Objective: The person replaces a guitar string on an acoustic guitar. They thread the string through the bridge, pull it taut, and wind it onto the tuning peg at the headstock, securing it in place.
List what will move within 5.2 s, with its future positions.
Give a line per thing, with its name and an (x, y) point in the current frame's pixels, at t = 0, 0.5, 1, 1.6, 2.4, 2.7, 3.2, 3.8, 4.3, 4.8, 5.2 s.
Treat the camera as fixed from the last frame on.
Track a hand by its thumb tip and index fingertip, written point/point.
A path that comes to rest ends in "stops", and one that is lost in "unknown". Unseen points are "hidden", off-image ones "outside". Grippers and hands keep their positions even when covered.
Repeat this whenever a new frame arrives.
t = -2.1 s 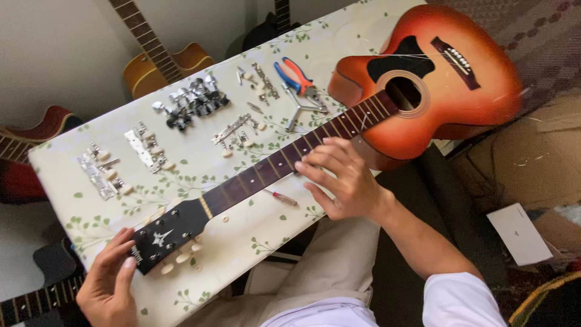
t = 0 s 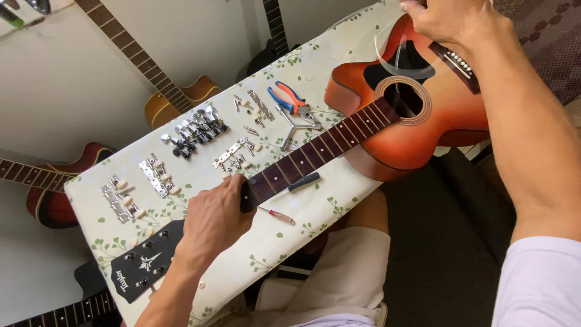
orange sunburst acoustic guitar: (386, 111) (391, 106) (381, 114) (377, 116) (389, 122) (374, 114) stops
thin guitar string: hidden hidden (417, 105) (344, 110) (396, 82) (396, 82) (396, 82) (330, 106) (293, 132) (284, 131) (281, 135)
thin guitar string: hidden hidden (415, 106) (343, 108) (366, 91) (366, 91) (366, 91) (320, 108) (263, 134) (261, 137) (262, 143)
left hand: (248, 206)/(237, 195) (250, 201)/(239, 194) (250, 213)/(243, 190) (253, 214)/(243, 191) (284, 182)/(277, 177) (387, 167)/(382, 160) (407, 142)/(395, 111) (294, 133)/(296, 113) (236, 146)/(234, 138) (231, 149)/(233, 145) (209, 145)/(218, 149)

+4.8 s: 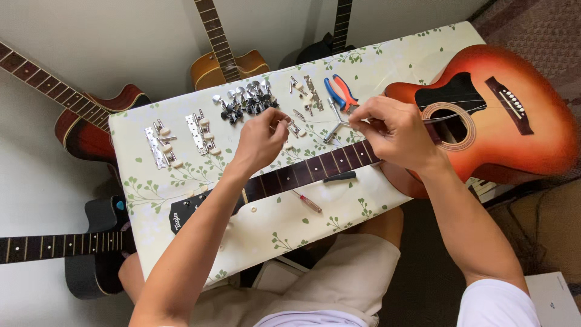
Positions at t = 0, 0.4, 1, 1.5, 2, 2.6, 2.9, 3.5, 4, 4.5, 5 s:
thin guitar string: (363, 123) (371, 124) (379, 144) (370, 162) (372, 175) (376, 186) (390, 191) stops
thin guitar string: (327, 123) (328, 128) (358, 150) (358, 152) (362, 152) (351, 151) (359, 158) (358, 160) (356, 156) (356, 161) (364, 166)
left hand: (287, 126)/(289, 124) (268, 117)/(273, 123) (277, 122)/(276, 127) (257, 119)/(259, 127) (261, 118)/(263, 129) (277, 132)/(272, 130) (283, 134)/(276, 126) (284, 146)/(282, 127) (285, 146)/(281, 134) (270, 136)/(267, 130) (264, 136)/(277, 135)
right hand: (354, 121)/(350, 123) (371, 120)/(374, 123) (394, 139)/(397, 138) (316, 184)/(320, 184) (288, 168)/(283, 161) (290, 175)/(283, 171) (303, 178)/(296, 172) (321, 179)/(307, 162) (308, 161)/(299, 157) (317, 166)/(305, 159) (324, 175)/(311, 168)

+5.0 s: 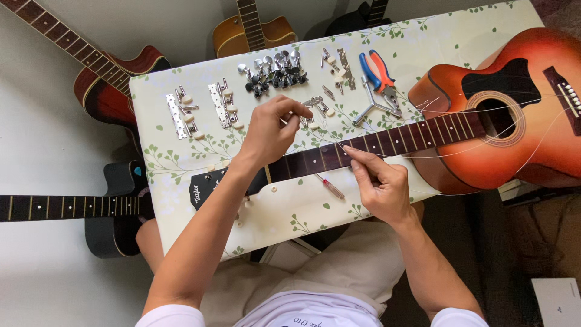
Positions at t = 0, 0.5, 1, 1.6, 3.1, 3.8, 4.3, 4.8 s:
thin guitar string: (440, 193) (440, 194) (438, 193) (434, 193) (435, 194) (431, 196) (427, 193) (404, 150)
thin guitar string: (404, 157) (403, 154) (402, 151) (400, 151) (397, 154) (392, 136) (394, 129) (418, 101)
left hand: (294, 114)/(308, 114) (319, 128)/(322, 122) (320, 129)/(322, 118) (310, 129)/(312, 129) (305, 131)/(305, 147) (294, 109)/(294, 128) (294, 86)/(296, 101) (245, 134)/(259, 140)
right hand: (356, 162)/(343, 153) (353, 161)/(337, 151) (348, 161)/(335, 152) (354, 159)/(342, 148) (348, 156)/(340, 152) (361, 156)/(354, 153) (316, 192)/(308, 197) (304, 176)/(289, 179)

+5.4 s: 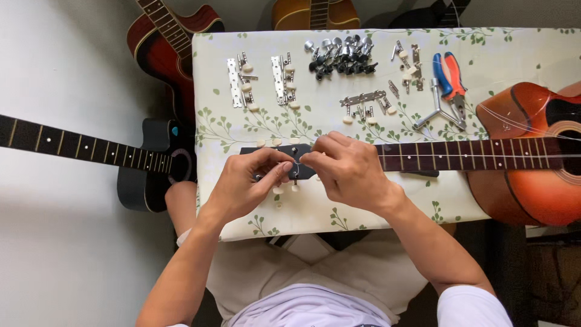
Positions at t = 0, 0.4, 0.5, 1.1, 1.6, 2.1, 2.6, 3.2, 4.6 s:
thin guitar string: (436, 155) (423, 157) (422, 160) (424, 166) (420, 155) (415, 155) (412, 153) stops
left hand: (287, 169)/(292, 167) (280, 170)/(284, 158) (284, 169)/(288, 151) (292, 169)/(293, 167) (290, 195)/(289, 193) (301, 193)/(311, 191) (295, 190)/(308, 190) (299, 190)/(301, 193) (296, 187)/(298, 193)
right hand: (310, 158)/(308, 165) (300, 157)/(300, 163) (300, 160)/(301, 165) (299, 164)/(295, 164) (303, 154)/(299, 156) (302, 157)/(299, 156) (297, 159)/(296, 161) (298, 160)/(295, 163) (294, 161)/(292, 165)

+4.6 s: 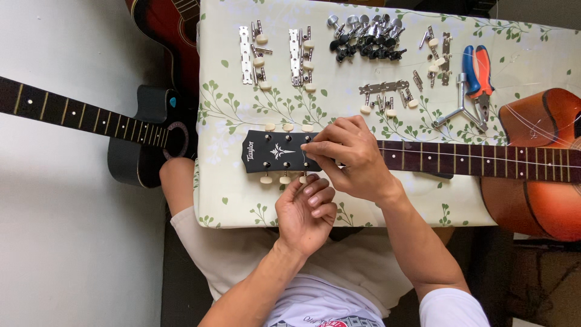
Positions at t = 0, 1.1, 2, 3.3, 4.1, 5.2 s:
left hand: (304, 176)/(306, 184) (302, 178)/(310, 183) (298, 180)/(311, 187) (301, 179)/(310, 184) (297, 161)/(301, 153) (302, 166)/(303, 146)

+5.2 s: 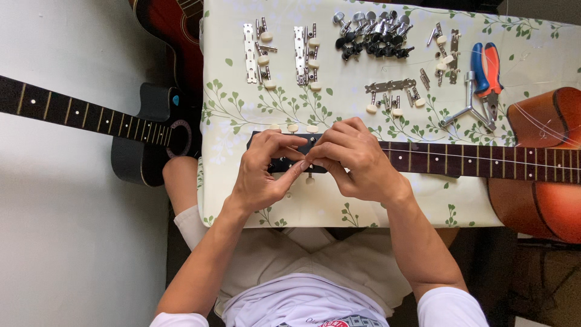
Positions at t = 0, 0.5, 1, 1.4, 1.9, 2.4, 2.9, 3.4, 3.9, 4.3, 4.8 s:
thin guitar string: (445, 154) (447, 154) (449, 155) (449, 153) (446, 154) (443, 152) (445, 167) (454, 165) (456, 165) (452, 165) (450, 162)
left hand: (305, 163)/(306, 143) (314, 177)/(305, 163) (315, 170)/(307, 171) (312, 170)/(307, 171) (310, 170)/(305, 175) (311, 178)/(307, 184) (313, 181)/(309, 189) (313, 184)/(307, 193) (313, 183)/(308, 191) (314, 184)/(309, 187) (316, 178)/(317, 165)
right hand: (312, 156)/(310, 159) (312, 157)/(314, 164) (313, 157)/(315, 161) (314, 160)/(316, 165) (312, 159)/(316, 162) (315, 161)/(315, 162) (318, 162)/(320, 170) (339, 167)/(337, 163) (363, 170)/(353, 174) (314, 178)/(312, 173) (320, 171)/(322, 171)

